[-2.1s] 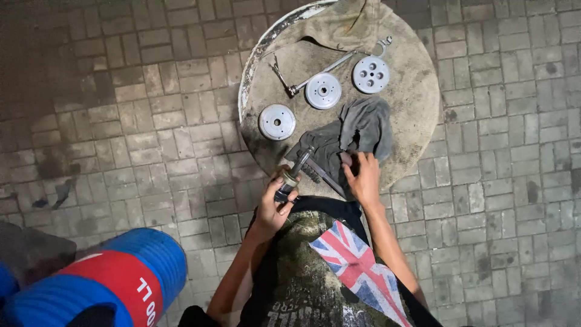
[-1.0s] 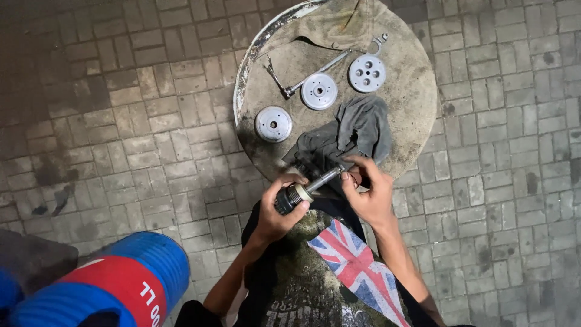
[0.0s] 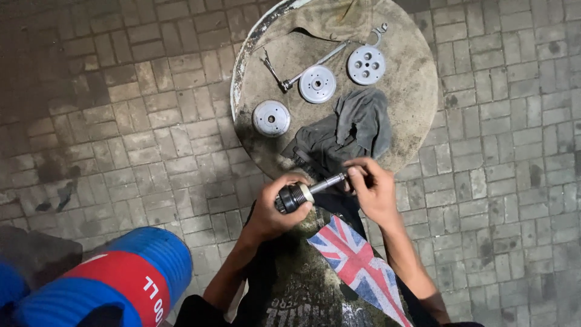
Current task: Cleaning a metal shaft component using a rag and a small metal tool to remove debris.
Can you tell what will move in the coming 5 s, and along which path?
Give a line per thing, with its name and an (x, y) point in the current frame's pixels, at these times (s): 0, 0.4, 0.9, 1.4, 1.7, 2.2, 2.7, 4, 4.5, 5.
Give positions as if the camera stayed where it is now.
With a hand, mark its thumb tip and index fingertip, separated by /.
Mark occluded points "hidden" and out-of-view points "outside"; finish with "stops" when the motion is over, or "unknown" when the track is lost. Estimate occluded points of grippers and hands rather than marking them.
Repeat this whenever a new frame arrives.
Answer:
right hand: (353, 168)/(343, 164) (359, 176)/(358, 164) (355, 173)/(356, 164) (349, 173)/(351, 167) (349, 169)/(351, 168) (346, 166)/(348, 164) (346, 172)/(347, 172) (344, 163)/(343, 161) (346, 162)/(346, 159) (361, 158)/(359, 155)

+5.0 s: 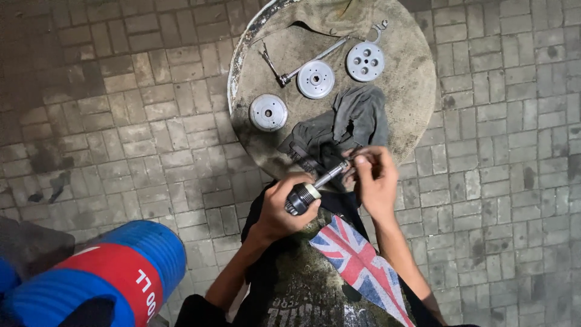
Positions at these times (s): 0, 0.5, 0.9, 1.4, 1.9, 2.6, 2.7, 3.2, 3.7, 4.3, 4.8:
metal shaft with gear and spring: (313, 190) (311, 192) (324, 201) (315, 223) (311, 215) (318, 216) (318, 216) (319, 214) (320, 214) (321, 213) (318, 207)
small reddish-brown sandpaper strip: (355, 161) (360, 174) (361, 175) (345, 195) (341, 182) (341, 192) (342, 192) (336, 191) (328, 191) (330, 190) (333, 185)
left hand: (320, 200)/(314, 183) (316, 203)/(308, 185) (302, 202)/(323, 183) (315, 206)/(325, 229) (308, 195)/(323, 213) (319, 205)/(328, 220) (318, 204)/(327, 219) (319, 203)/(326, 220) (322, 204)/(321, 217) (319, 204)/(322, 220) (317, 197)/(319, 212)
right hand: (361, 155)/(359, 152) (347, 178)/(345, 158) (353, 174)/(343, 169) (333, 199)/(325, 192) (342, 184)/(338, 175) (337, 188)/(336, 187) (338, 190)/(339, 187) (338, 190)/(337, 192) (333, 191)/(334, 190) (336, 190)/(335, 189) (335, 185)/(335, 184)

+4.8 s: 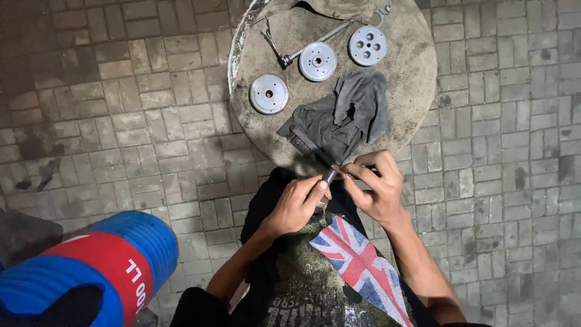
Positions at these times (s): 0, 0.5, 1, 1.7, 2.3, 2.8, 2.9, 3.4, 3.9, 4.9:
small reddish-brown sandpaper strip: (341, 170) (334, 170) (345, 169) (367, 167) (356, 172) (355, 167) (356, 172) (346, 168) (350, 170) (363, 154)
right hand: (344, 169)/(343, 169) (339, 168)/(336, 167) (345, 169)/(345, 167) (362, 162)/(358, 161) (361, 163)/(353, 159) (345, 169)/(347, 165) (340, 168)/(343, 164) (345, 167)/(344, 166) (349, 166)/(349, 167) (369, 150)/(363, 155)

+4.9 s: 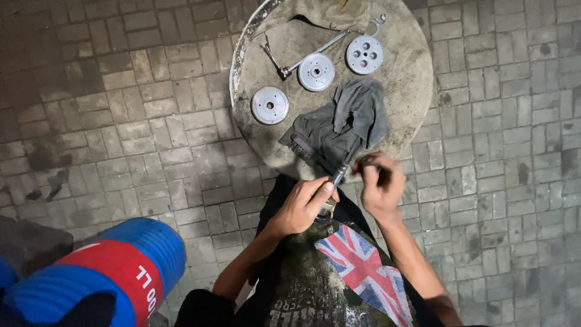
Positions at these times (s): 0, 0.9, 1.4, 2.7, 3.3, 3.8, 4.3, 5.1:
metal shaft with gear and spring: (331, 195) (349, 174) (352, 174) (347, 185) (310, 174) (307, 176) (329, 173) (325, 172)
small reddish-brown sandpaper strip: (361, 166) (379, 156) (384, 153) (385, 145) (356, 137) (371, 141) stops
left hand: (331, 184)/(333, 202) (350, 174)/(347, 195) (353, 172)/(346, 194) (347, 168)/(356, 188) (313, 166)/(319, 168) (306, 165)/(314, 168) (334, 173)/(335, 176) (330, 169)/(328, 167)
right hand: (367, 160)/(362, 165) (364, 158)/(360, 157) (368, 155)/(365, 154) (368, 146)/(360, 147) (345, 143)/(347, 132) (348, 165)/(355, 172) (361, 163)/(360, 167) (354, 168)/(354, 168)

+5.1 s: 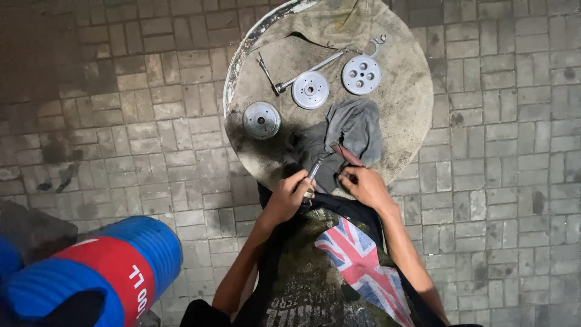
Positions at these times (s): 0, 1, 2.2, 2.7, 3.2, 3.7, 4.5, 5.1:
metal shaft with gear and spring: (310, 182) (326, 182) (328, 186) (321, 182) (321, 182) (320, 179) (318, 185) (321, 188)
gray rag: (340, 138) (334, 147) (336, 147) (331, 146) stops
left hand: (313, 179)/(314, 178) (329, 182)/(328, 178) (333, 188)/(332, 181) (327, 185)/(324, 176) (328, 185)/(323, 175) (322, 183)/(318, 175) (323, 188)/(321, 182) (326, 192)/(325, 184)
right hand: (343, 180)/(344, 180) (344, 171)/(344, 167) (351, 169)/(356, 164) (345, 173)/(348, 171) (345, 171)/(346, 168) (344, 172)/(343, 168) (337, 176)/(341, 175) (364, 174)/(356, 173)

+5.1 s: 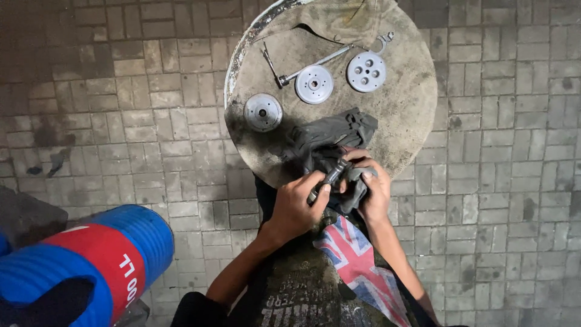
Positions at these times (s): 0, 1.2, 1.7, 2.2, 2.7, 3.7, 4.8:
metal shaft with gear and spring: (323, 184) (318, 174) (327, 176) (342, 178) (331, 176) (304, 177) (329, 184)
small reddish-brown sandpaper strip: (350, 151) hidden hidden hidden hidden (348, 147) (349, 174)
left hand: (328, 188)/(327, 181) (323, 174)/(320, 178) (336, 184)/(331, 167) (316, 165)/(335, 158) (330, 184)/(332, 165) (297, 180)/(301, 164) (339, 195)/(335, 176)
right hand: (367, 172)/(358, 171) (381, 145)/(384, 128) (351, 151)/(335, 157) (380, 148)/(359, 155) (384, 150)/(353, 150) (344, 152)/(346, 146) (339, 183)/(338, 172)

